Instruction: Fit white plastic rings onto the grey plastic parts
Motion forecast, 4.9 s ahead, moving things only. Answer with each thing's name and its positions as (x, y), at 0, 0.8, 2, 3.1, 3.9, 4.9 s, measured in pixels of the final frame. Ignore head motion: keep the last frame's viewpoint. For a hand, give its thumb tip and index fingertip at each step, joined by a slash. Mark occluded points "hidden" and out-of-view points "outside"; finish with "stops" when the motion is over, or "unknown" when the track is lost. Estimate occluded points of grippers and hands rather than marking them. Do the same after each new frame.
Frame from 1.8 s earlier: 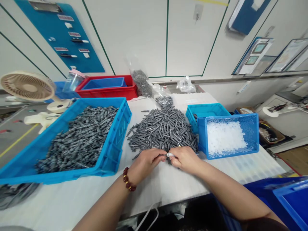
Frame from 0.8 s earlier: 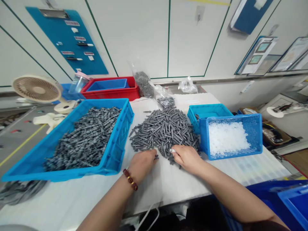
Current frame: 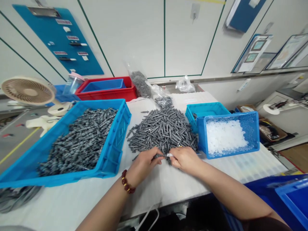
bunch of grey plastic parts: (157, 156) (158, 156) (150, 154) (156, 156) (156, 156) (146, 152)
left hand: (162, 157)/(162, 158) (162, 155)/(166, 156) (147, 156)/(150, 157) (161, 157)/(165, 155) (160, 158)/(166, 155) (151, 150)/(144, 156)
right hand: (170, 157)/(172, 159) (170, 158)/(171, 159) (170, 152)/(171, 154) (169, 157)/(169, 159) (170, 158)/(169, 159) (171, 152)/(168, 149)

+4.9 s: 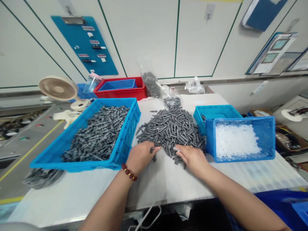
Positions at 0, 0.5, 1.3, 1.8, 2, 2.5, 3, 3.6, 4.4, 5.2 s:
metal ring applicator rod: (177, 150) (177, 151) (174, 158) (179, 154) (179, 150) (181, 153) (181, 149) (181, 150) (178, 152) (180, 151)
bunch of grey plastic parts: (153, 150) (159, 152) (163, 157) (161, 153) (159, 150) (164, 153) (169, 154) (174, 153) stops
left hand: (158, 148)/(151, 153) (165, 152)/(166, 153) (169, 160)/(172, 156) (168, 154)/(171, 153) (168, 151)/(167, 149) (171, 155)/(170, 155) (170, 155)/(172, 154) (169, 157)/(175, 155) stops
right hand: (177, 152)/(175, 149) (179, 154)/(179, 155) (173, 160)/(177, 160) (177, 156)/(179, 156) (180, 153)/(178, 151) (174, 157)/(173, 154) (177, 151)/(174, 149) (177, 151)/(174, 150) (176, 152)/(173, 150) (176, 151)/(174, 156)

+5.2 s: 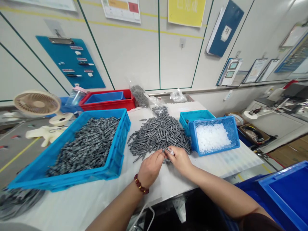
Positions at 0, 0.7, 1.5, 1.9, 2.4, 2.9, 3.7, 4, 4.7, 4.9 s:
metal ring applicator rod: (170, 151) (171, 153) (217, 129) (219, 128) (169, 146) (176, 141) (178, 146) (164, 147) (164, 156) (165, 157)
bunch of grey plastic parts: (164, 154) (165, 154) (157, 160) (155, 157) (142, 148) (143, 150) (143, 150) (140, 150) (152, 158) (152, 159)
left hand: (161, 157)/(165, 156) (163, 160)/(165, 160) (163, 158)/(163, 156) (162, 155)/(161, 153) (149, 144)/(150, 144) (149, 146)/(150, 146) (150, 147)/(151, 146) (148, 147)/(150, 146) (156, 156)/(161, 155) (157, 157)/(162, 155)
right hand: (166, 152)/(166, 157) (168, 154)/(171, 159) (216, 130)/(214, 131) (219, 132)/(216, 130) (169, 148)/(166, 151) (174, 141)/(175, 143) (179, 148)/(174, 149) (165, 149)/(162, 152) (166, 158)/(167, 160) (163, 158)/(168, 160)

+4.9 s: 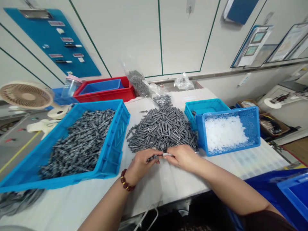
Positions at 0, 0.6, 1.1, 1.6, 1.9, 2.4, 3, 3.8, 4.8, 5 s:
metal ring applicator rod: (167, 155) (166, 153) (168, 154) (169, 145) (169, 142) (168, 145) (167, 151) (166, 153) (170, 154) (171, 151)
bunch of grey plastic parts: (153, 158) (151, 156) (152, 157) (139, 144) (154, 147) (143, 148) (150, 153) (152, 156) (155, 159) (152, 156)
left hand: (158, 156)/(163, 154) (157, 154)/(162, 152) (158, 155)/(164, 154) (149, 144)/(149, 142) (157, 147)/(157, 147) (151, 145)/(152, 145) (157, 151)/(158, 151) (158, 154)/(162, 152) (161, 158)/(164, 155) (157, 154)/(162, 149)
right hand: (165, 157)/(170, 159) (169, 156)/(167, 159) (165, 155)/(171, 158) (170, 148)/(167, 147) (171, 146)/(166, 141) (171, 147)/(171, 151) (170, 153)/(170, 155) (170, 156)/(166, 158) (166, 156)/(174, 157) (168, 154)/(175, 154)

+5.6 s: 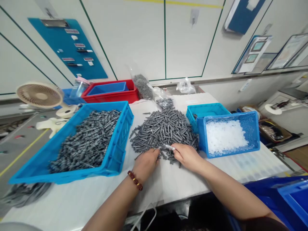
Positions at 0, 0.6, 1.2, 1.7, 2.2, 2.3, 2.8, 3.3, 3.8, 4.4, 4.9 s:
metal ring applicator rod: (170, 148) (168, 153) (169, 157) (168, 156) (170, 158) (171, 157) (174, 149) (228, 153) (264, 152) (255, 133) (256, 128)
bunch of grey plastic parts: (157, 153) (152, 154) (157, 158) (155, 156) (156, 158) (156, 159) (145, 150) hidden hidden hidden hidden
left hand: (156, 158)/(157, 157) (157, 154)/(159, 153) (162, 159)/(164, 158) (158, 156)/(164, 154) (161, 159)/(165, 158) (162, 160)/(165, 158) (150, 149)/(152, 147) (88, 122)/(87, 120) (193, 164)/(191, 154) (198, 164)/(194, 154) (197, 164)/(193, 155)
right hand: (174, 151)/(172, 153) (173, 155)/(171, 157) (168, 159)/(173, 161) (172, 158)/(168, 158) (169, 159)/(174, 161) (167, 160)/(175, 160) (173, 150)/(175, 152) (230, 148)/(217, 148) (293, 157)/(276, 156) (274, 135)/(265, 137) (272, 129)/(265, 131)

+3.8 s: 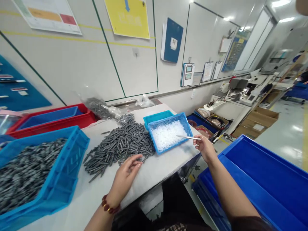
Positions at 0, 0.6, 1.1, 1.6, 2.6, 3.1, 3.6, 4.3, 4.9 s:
metal ring applicator rod: (189, 137) (184, 126) (185, 123) (185, 123) (177, 124) (175, 131) (172, 140) (169, 149) (186, 126)
left hand: (140, 162)/(141, 156) (147, 161)/(146, 155) (148, 162)/(147, 157) (148, 163)/(148, 158) (150, 163)/(152, 157) (157, 138)/(158, 135) (158, 146)/(158, 136) (169, 155)/(166, 159) (165, 157)/(166, 145)
right hand: (199, 135)/(195, 137) (191, 125)/(191, 127) (191, 122)/(191, 123) (190, 122)/(190, 124) (183, 122)/(183, 125) (183, 126)/(183, 130) (181, 132)/(180, 137) (171, 151)/(165, 146) (195, 126)/(191, 129)

